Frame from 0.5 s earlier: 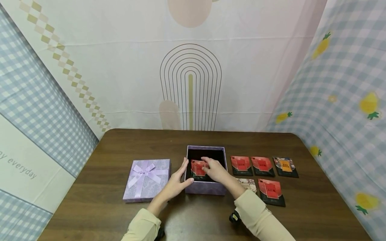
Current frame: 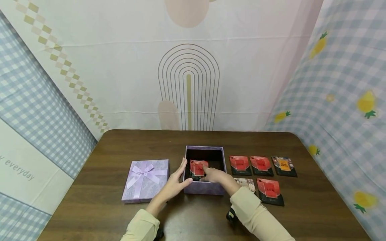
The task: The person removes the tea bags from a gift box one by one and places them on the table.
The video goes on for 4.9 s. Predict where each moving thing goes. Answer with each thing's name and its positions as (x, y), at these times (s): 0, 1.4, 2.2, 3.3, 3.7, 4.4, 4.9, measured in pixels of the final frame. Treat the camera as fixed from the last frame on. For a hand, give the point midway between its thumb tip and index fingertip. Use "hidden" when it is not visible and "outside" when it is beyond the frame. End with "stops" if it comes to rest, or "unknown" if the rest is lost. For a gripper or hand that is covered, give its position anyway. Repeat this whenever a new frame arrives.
red and black tea bag: (199, 170) (195, 163) (197, 156) (222, 158) (229, 161) (244, 165) (252, 170)
right hand: (202, 172) (197, 166) (204, 159) (231, 161) (238, 164) (253, 169) (261, 175)

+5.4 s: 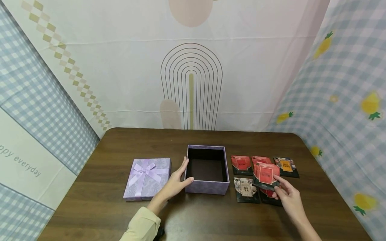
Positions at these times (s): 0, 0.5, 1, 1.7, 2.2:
red and black tea bag: (266, 176) (274, 181) (280, 185) (294, 191) (297, 193)
right hand: (275, 180) (283, 184) (288, 188) (303, 194) (309, 195)

